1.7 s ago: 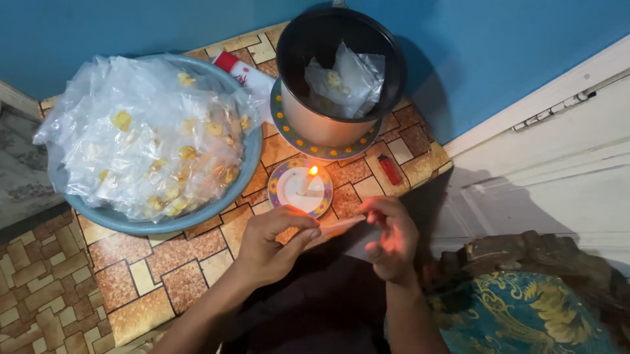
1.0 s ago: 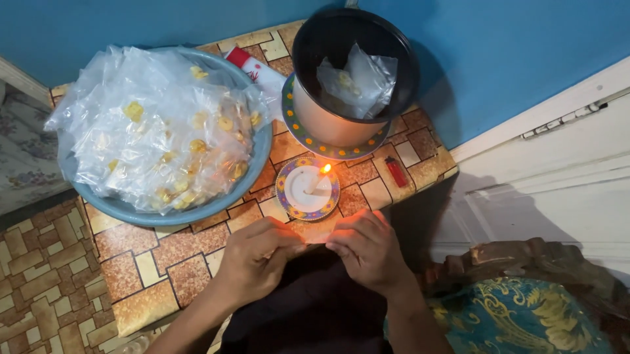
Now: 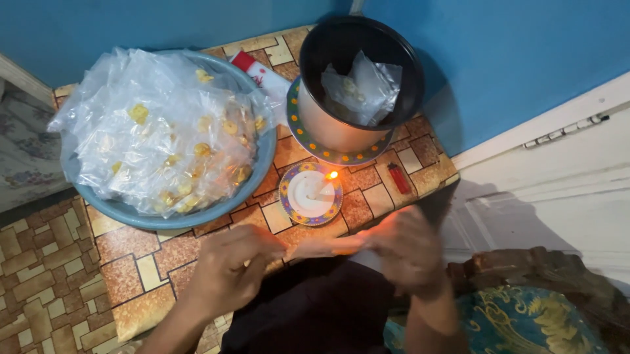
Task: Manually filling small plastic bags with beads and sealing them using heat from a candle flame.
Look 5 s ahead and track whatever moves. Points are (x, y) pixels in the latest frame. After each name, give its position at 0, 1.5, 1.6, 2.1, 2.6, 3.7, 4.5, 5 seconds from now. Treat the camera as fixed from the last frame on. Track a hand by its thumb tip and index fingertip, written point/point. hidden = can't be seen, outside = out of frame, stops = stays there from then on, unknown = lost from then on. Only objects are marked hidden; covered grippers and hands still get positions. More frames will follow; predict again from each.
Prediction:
small clear plastic bag with yellow beads: (203, 150) (202, 143) (204, 144) (204, 139) (207, 145) (212, 169) (314, 235) (318, 234)
left hand: (274, 247)/(283, 253) (187, 138)/(182, 132) (188, 143)/(183, 125) (186, 127)/(186, 126) (186, 137)/(186, 131) (201, 173)/(204, 167) (307, 241)/(309, 237) (303, 223)/(314, 222)
right hand: (369, 247)/(360, 238) (353, 191)/(354, 185) (347, 192)/(348, 186) (347, 191)/(346, 189) (338, 214)/(336, 218) (241, 229)/(235, 216) (320, 240)/(318, 237) (336, 230)/(328, 213)

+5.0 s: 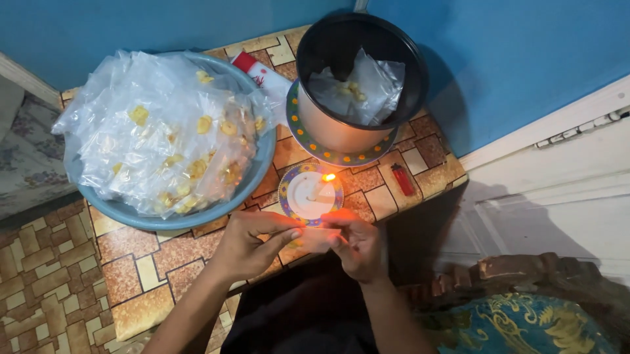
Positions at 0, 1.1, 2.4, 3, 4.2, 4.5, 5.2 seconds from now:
small clear plastic bag with yellow beads: (313, 239) (305, 224) (302, 214) (302, 215) (315, 209) (320, 209) (328, 206)
left hand: (297, 228)/(308, 228) (282, 223)/(278, 214) (274, 203)/(270, 204) (274, 205)/(270, 205) (288, 196)/(285, 198) (293, 195)/(290, 196) (301, 191)/(299, 194)
right hand: (332, 235)/(326, 218) (330, 205)/(327, 206) (327, 192)/(329, 207) (329, 190)/(329, 207) (343, 186)/(342, 201) (344, 186)/(342, 199) (356, 183)/(354, 201)

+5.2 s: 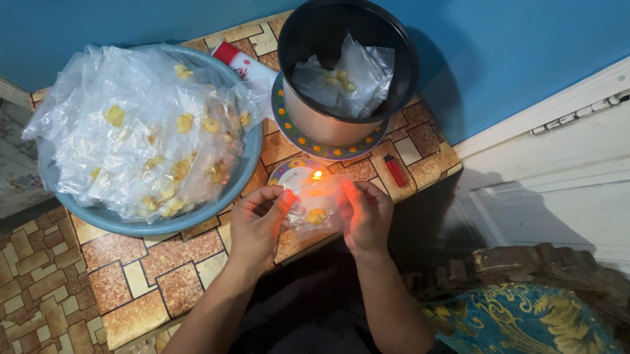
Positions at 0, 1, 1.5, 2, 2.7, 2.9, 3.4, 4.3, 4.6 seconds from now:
small clear plastic bag with yellow beads: (316, 205) (329, 202) (333, 202) (338, 202) (345, 215) (343, 232) (301, 255) (291, 250) (267, 246)
left hand: (288, 191)/(286, 193) (305, 188)/(302, 189) (306, 186)/(306, 191) (311, 184)/(310, 193) (324, 207)/(319, 207) (311, 239)/(311, 240) (299, 279)/(294, 252) (247, 256)/(253, 253) (229, 266)/(240, 268)
right hand: (345, 180)/(343, 199) (362, 181)/(359, 197) (365, 183)/(363, 199) (370, 185)/(368, 200) (393, 204)/(379, 215) (385, 252)/(385, 206) (298, 262)/(299, 261) (324, 247)/(326, 248) (276, 288)/(286, 239)

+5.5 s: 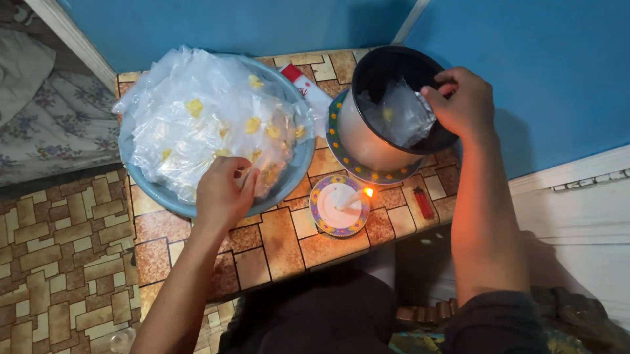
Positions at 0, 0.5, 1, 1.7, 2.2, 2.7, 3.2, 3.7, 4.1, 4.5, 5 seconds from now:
small clear plastic bag with yellow beads: (264, 173) (278, 190) (332, 236) (337, 234) (336, 227) (333, 226) (336, 224) (342, 222) (347, 222) (352, 221) (357, 221)
left hand: (256, 172)/(247, 166) (264, 194)/(271, 186) (330, 242)/(337, 236) (336, 217)/(337, 216) (315, 207)/(315, 202) (314, 223)/(312, 227) (323, 218)/(320, 220) (332, 214)/(329, 217) (335, 215)/(332, 214) (337, 218)/(334, 215) (342, 220)/(338, 216)
right hand: (426, 92)/(437, 81) (408, 222)/(414, 230) (341, 238)/(342, 232) (359, 226)/(353, 232) (366, 207)/(363, 219) (359, 208)/(356, 216) (362, 206)/(359, 213) (370, 204)/(366, 214) (377, 203)/(371, 211) (381, 204)/(376, 213) (390, 206)/(383, 212)

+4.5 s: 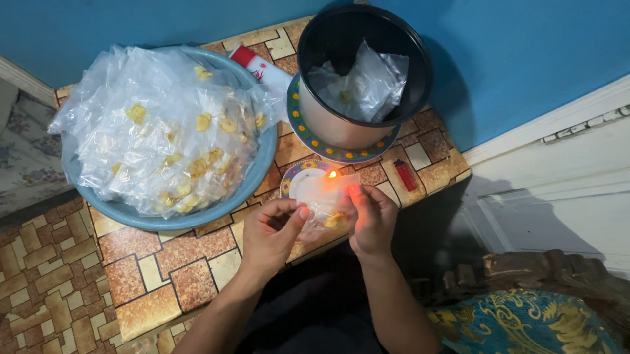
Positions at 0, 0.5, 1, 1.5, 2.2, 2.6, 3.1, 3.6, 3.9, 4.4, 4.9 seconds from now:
small clear plastic bag with yellow beads: (327, 207) (333, 206) (344, 205) (353, 204) (361, 231) (352, 249) (323, 244) (318, 259) (344, 236) (336, 89) (336, 89)
left hand: (304, 208)/(302, 206) (310, 210)/(308, 206) (319, 208)/(316, 205) (328, 207)/(324, 206) (346, 245)/(334, 203) (338, 246)/(336, 246) (289, 241)/(299, 249) (298, 259)/(302, 259) (224, 232)/(241, 242) (175, 145)/(168, 135) (175, 114)/(165, 110)
right hand: (351, 187)/(347, 197) (362, 187)/(356, 194) (373, 186)/(368, 195) (380, 187)/(377, 197) (392, 227)/(388, 220) (352, 276)/(357, 224) (351, 235)/(352, 242) (331, 254)/(330, 262) (385, 228)/(376, 234) (404, 46)/(417, 31) (424, 144)/(427, 138)

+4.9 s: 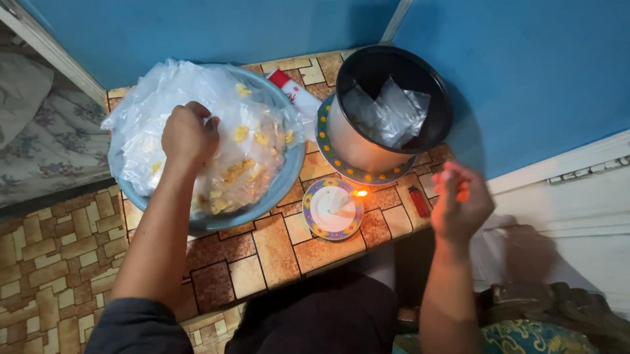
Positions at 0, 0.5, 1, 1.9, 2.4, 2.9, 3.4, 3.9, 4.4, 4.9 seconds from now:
small clear plastic bag with yellow beads: (222, 133) (241, 129) (310, 228) (337, 248) (343, 246) (336, 240) (333, 230) (332, 231) (338, 228) (351, 224)
left hand: (215, 122)/(207, 118) (218, 124)/(220, 115) (282, 223)/(289, 221) (321, 236)/(328, 238) (340, 240)/(346, 237) (322, 229)/(327, 221) (321, 229)/(318, 227) (310, 227)/(310, 234) (319, 228)/(321, 232) (331, 229)/(332, 227)
right hand: (447, 171)/(449, 166) (365, 261)/(364, 258) (334, 251)/(337, 221) (351, 239)/(355, 245) (345, 243)/(344, 241) (347, 236)/(341, 237) (353, 218)/(347, 224) (348, 216)/(347, 228) (357, 213)/(351, 223) (371, 210)/(363, 220)

